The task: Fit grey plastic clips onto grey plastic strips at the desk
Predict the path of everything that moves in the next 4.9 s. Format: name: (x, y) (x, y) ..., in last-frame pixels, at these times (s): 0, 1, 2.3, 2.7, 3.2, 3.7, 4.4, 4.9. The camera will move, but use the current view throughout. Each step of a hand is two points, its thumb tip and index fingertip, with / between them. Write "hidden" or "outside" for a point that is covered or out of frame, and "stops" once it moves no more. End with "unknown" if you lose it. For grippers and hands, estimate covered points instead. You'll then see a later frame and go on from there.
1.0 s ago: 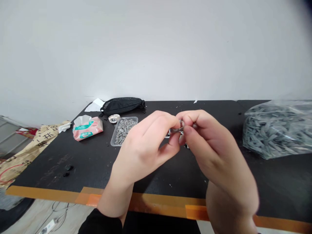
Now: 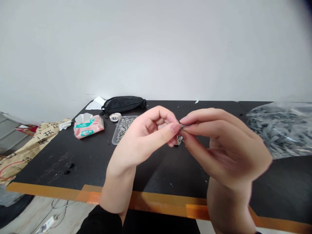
grey strip with clip: (181, 126) (192, 126) (187, 125) (187, 126) (184, 128) (179, 123) (150, 126) hidden
left hand: (183, 122)/(179, 131) (188, 117)/(184, 155) (187, 126)/(189, 129) (183, 128)/(191, 124) (185, 127)/(183, 135) (179, 115)/(175, 129) (152, 123)/(149, 121) (133, 128)/(130, 126)
right hand: (184, 131)/(183, 143) (193, 132)/(197, 144) (190, 129)/(201, 113) (185, 132)/(188, 120) (183, 131)/(181, 136) (179, 122)/(180, 129) (168, 125)/(171, 127) (167, 131)/(169, 130)

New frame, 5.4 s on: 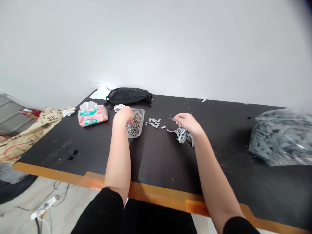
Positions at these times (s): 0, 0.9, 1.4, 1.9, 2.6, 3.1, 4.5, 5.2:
grey plastic strip: (175, 120) (210, 121) (206, 128) (200, 125) (199, 124) (200, 125) hidden hidden
small grey plastic clip: hidden (198, 120) (202, 126) (192, 120) (191, 120) (194, 120) hidden hidden
left hand: (141, 113)/(137, 112) (201, 117)/(207, 117) (201, 125)/(205, 125) (191, 119)/(207, 117) (190, 116)/(194, 131) (195, 115)/(193, 128) (193, 119)/(206, 115) (199, 124)/(202, 120)
right hand: (172, 118)/(173, 120) (224, 124)/(227, 119) (205, 137)/(212, 126) (201, 138)/(213, 130) (200, 128)/(209, 116) (199, 128)/(204, 120) (178, 106)/(178, 102) (203, 121)/(207, 117)

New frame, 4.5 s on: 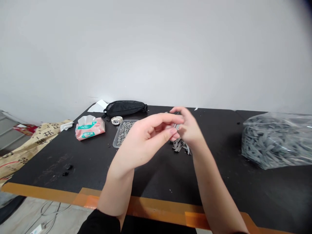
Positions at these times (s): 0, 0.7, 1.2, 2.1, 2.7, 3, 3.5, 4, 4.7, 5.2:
grey plastic strip: hidden (184, 124) (185, 117) (182, 139) (178, 135) (174, 136) (175, 137) (182, 139) (182, 140) (182, 142)
small grey plastic clip: hidden hidden (175, 122) (177, 137) (177, 136) (177, 136) (179, 138) (178, 137) (183, 140) (184, 141)
left hand: (176, 129)/(185, 125) (179, 133)/(181, 130) (177, 125)/(181, 124) (177, 138)/(179, 138) (177, 139)/(177, 138) (176, 137)/(178, 139) (175, 139)/(178, 140) (180, 142)/(181, 139) (185, 143)/(184, 145) (182, 144)/(182, 147)
right hand: (168, 117)/(168, 114) (182, 131)/(184, 128) (180, 134)/(174, 126) (187, 138)/(188, 134) (181, 132)/(184, 125) (177, 135)/(179, 125) (176, 139)/(179, 149) (191, 134)/(191, 126) (185, 139)/(187, 139) (182, 140)/(186, 144)

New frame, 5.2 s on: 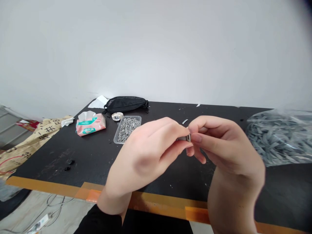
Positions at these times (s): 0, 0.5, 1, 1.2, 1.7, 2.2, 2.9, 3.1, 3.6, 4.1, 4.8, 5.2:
grey plastic strip: (187, 138) (186, 140) (186, 138) (188, 137) (190, 143) (187, 127) (189, 130) (192, 135) (183, 136) (182, 134) (205, 128) (202, 129)
small grey plastic clip: (189, 138) (188, 140) (190, 138) (189, 138) (191, 135) (194, 131) (185, 128) (188, 132) (184, 136) (183, 133) (206, 129) (202, 129)
left hand: (187, 140)/(187, 144) (184, 141)/(184, 146) (190, 142)/(191, 142) (188, 140)/(193, 141) (200, 149)/(195, 148) (202, 139)/(196, 134) (186, 131)/(188, 128) (193, 138)/(191, 134) (185, 137)/(190, 136) (186, 139)/(193, 135) (197, 132)/(206, 134) (195, 130)/(201, 140)
right hand: (187, 136)/(191, 140) (183, 148)/(188, 144) (189, 136)/(194, 130) (197, 138)/(192, 128) (194, 146)/(195, 134) (187, 131)/(181, 118) (204, 137)/(204, 146) (220, 133)/(212, 136) (194, 139)/(194, 137) (185, 135)/(190, 128) (203, 127)/(212, 124) (202, 126)/(205, 126)

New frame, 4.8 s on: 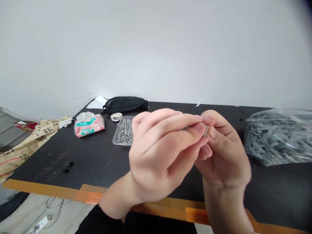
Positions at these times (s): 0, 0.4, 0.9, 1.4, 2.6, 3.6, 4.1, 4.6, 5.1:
grey plastic strip: (206, 131) (202, 131) (202, 131) (190, 122) hidden (200, 142) (198, 132) (184, 129) (191, 130)
small grey plastic clip: (206, 131) (203, 131) (202, 131) (190, 122) hidden (200, 141) (199, 130) (185, 129) (192, 130)
left hand: (198, 134)/(207, 137) (195, 132)/(201, 143) unknown
right hand: (203, 130)/(213, 126) (203, 128)/(205, 129) (202, 129)/(208, 129) (188, 140)/(200, 120) (184, 125)/(180, 131) (197, 140)/(183, 147) (194, 136)/(190, 139) (178, 135)/(184, 119) (180, 138)/(190, 125)

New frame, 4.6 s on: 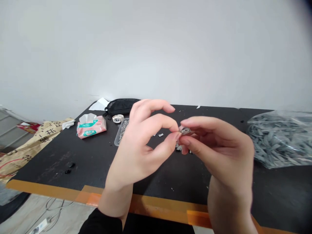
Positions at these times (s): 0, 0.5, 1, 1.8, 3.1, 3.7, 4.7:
grey plastic strip: (185, 131) (191, 132) (189, 130) (187, 131) (189, 126) (185, 137) (186, 145)
small grey plastic clip: (186, 131) (192, 132) (189, 130) (189, 131) (191, 127) (187, 139) (187, 145)
left hand: (172, 129)/(176, 136) (188, 130)/(188, 130) (182, 129)/(190, 134) (187, 132)/(184, 137) (179, 129)/(182, 127) (181, 134)/(172, 143) (180, 141)/(172, 150)
right hand: (179, 136)/(185, 122) (181, 139)/(190, 128) (185, 136)/(187, 128) (184, 137)/(181, 129) (188, 130)/(191, 122) (186, 134)/(183, 140) (185, 143)/(179, 148)

